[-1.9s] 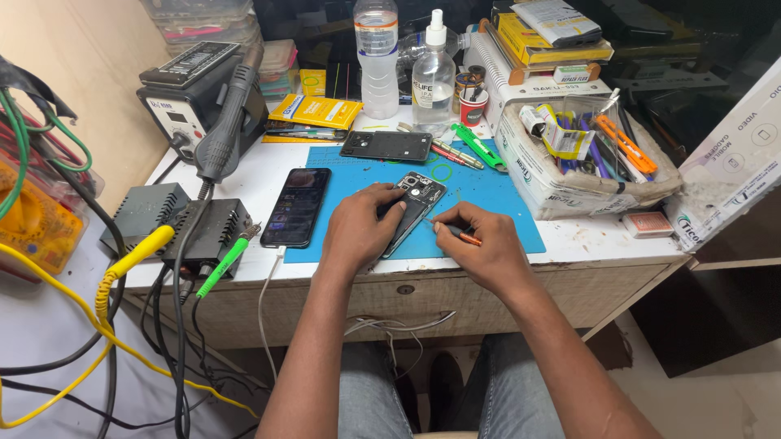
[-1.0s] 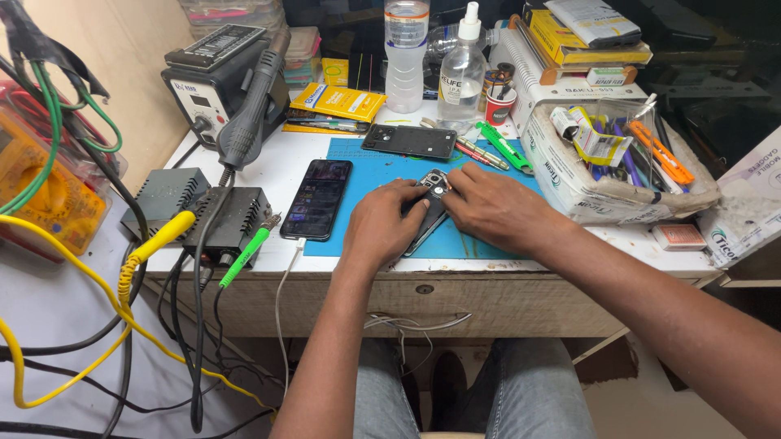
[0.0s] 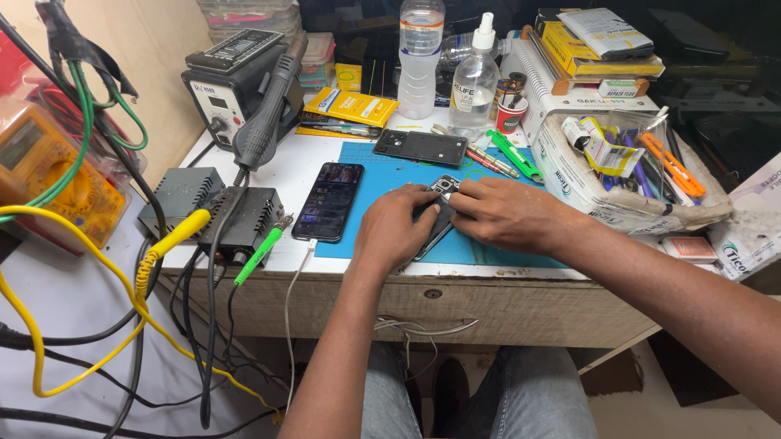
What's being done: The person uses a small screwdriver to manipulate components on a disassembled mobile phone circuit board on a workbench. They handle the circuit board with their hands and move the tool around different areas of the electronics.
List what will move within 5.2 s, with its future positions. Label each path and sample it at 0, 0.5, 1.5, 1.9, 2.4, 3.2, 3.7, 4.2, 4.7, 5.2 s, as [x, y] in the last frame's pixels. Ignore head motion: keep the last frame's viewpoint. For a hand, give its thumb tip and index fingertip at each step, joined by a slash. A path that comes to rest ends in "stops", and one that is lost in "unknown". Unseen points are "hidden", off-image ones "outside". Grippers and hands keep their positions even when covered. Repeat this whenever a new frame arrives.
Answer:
small copper-handled screwdriver: hidden [489, 227] [481, 202] [506, 179] [481, 237] [510, 227] [512, 223] stops
right hand: [475, 228]/[463, 217] [462, 218]/[467, 200] [449, 229]/[469, 189] [472, 194]/[489, 173] [463, 232]/[464, 220] [485, 219]/[485, 215] [486, 215]/[486, 216] stops

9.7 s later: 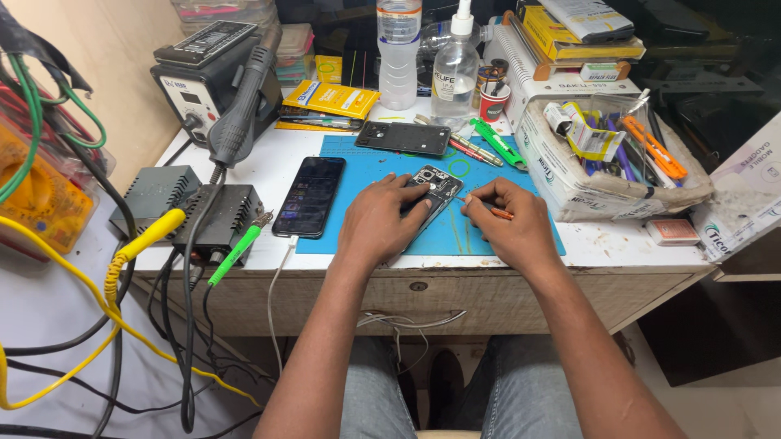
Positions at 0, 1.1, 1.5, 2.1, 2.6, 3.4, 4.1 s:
left hand: [426, 204]/[425, 185] [426, 205]/[425, 186] [426, 204]/[425, 186] [430, 194]/[390, 144] [431, 188]/[400, 145] [439, 195]/[429, 174] [440, 205]/[431, 183]

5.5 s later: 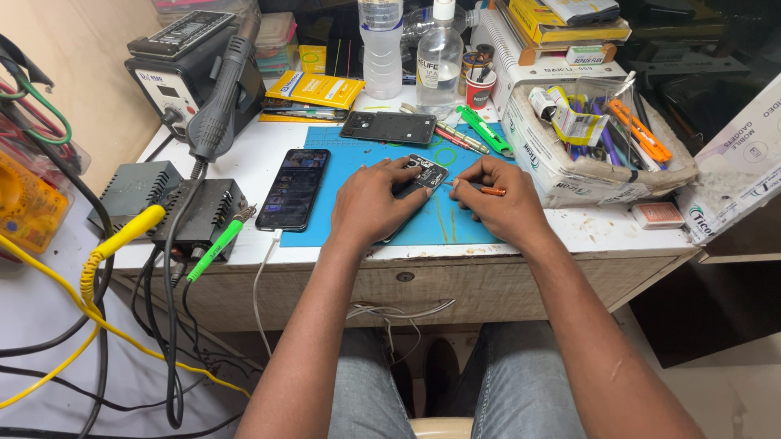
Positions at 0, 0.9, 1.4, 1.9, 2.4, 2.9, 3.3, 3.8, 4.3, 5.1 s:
small copper-handled screwdriver: [482, 188] [481, 189] [487, 192] [482, 209] [480, 203] [476, 199] stops
right hand: [459, 183]/[461, 188] [457, 184]/[460, 186] [462, 186]/[463, 184] [459, 204]/[457, 201] [456, 197]/[454, 195] [452, 194]/[450, 193] stops

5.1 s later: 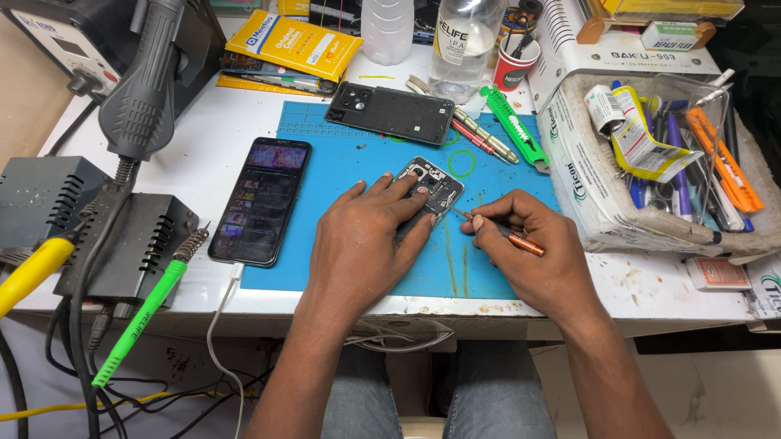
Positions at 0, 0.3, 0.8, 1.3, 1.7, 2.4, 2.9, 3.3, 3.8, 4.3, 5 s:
small copper-handled screwdriver: [508, 235] [507, 236] [507, 235] [507, 233] [507, 233] [507, 232] [507, 233] [507, 232] [506, 232] [505, 233] [490, 223]
right hand: [476, 225]/[474, 220] [477, 225]/[475, 219] [477, 223]/[475, 220] [477, 224]/[475, 219] [477, 224]/[476, 219] [476, 223]/[476, 219] [478, 221]/[478, 220] [477, 222]/[476, 220] [478, 220]/[478, 219] [476, 220]/[477, 219] [460, 217]/[458, 198]

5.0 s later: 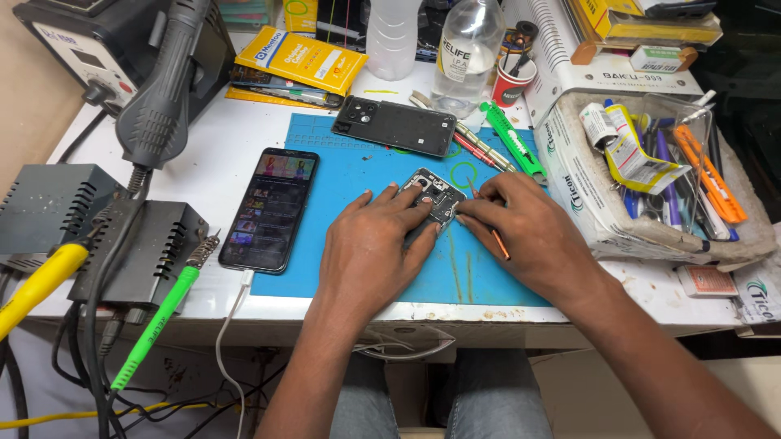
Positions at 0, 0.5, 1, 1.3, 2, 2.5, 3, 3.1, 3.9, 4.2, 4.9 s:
small copper-handled screwdriver: [493, 230] [514, 240] [536, 249] [532, 219] [509, 245] stops
right hand: [464, 225]/[462, 207] [468, 222]/[470, 203] [496, 222]/[511, 211] [499, 213]/[487, 190] [480, 235]/[480, 231] stops

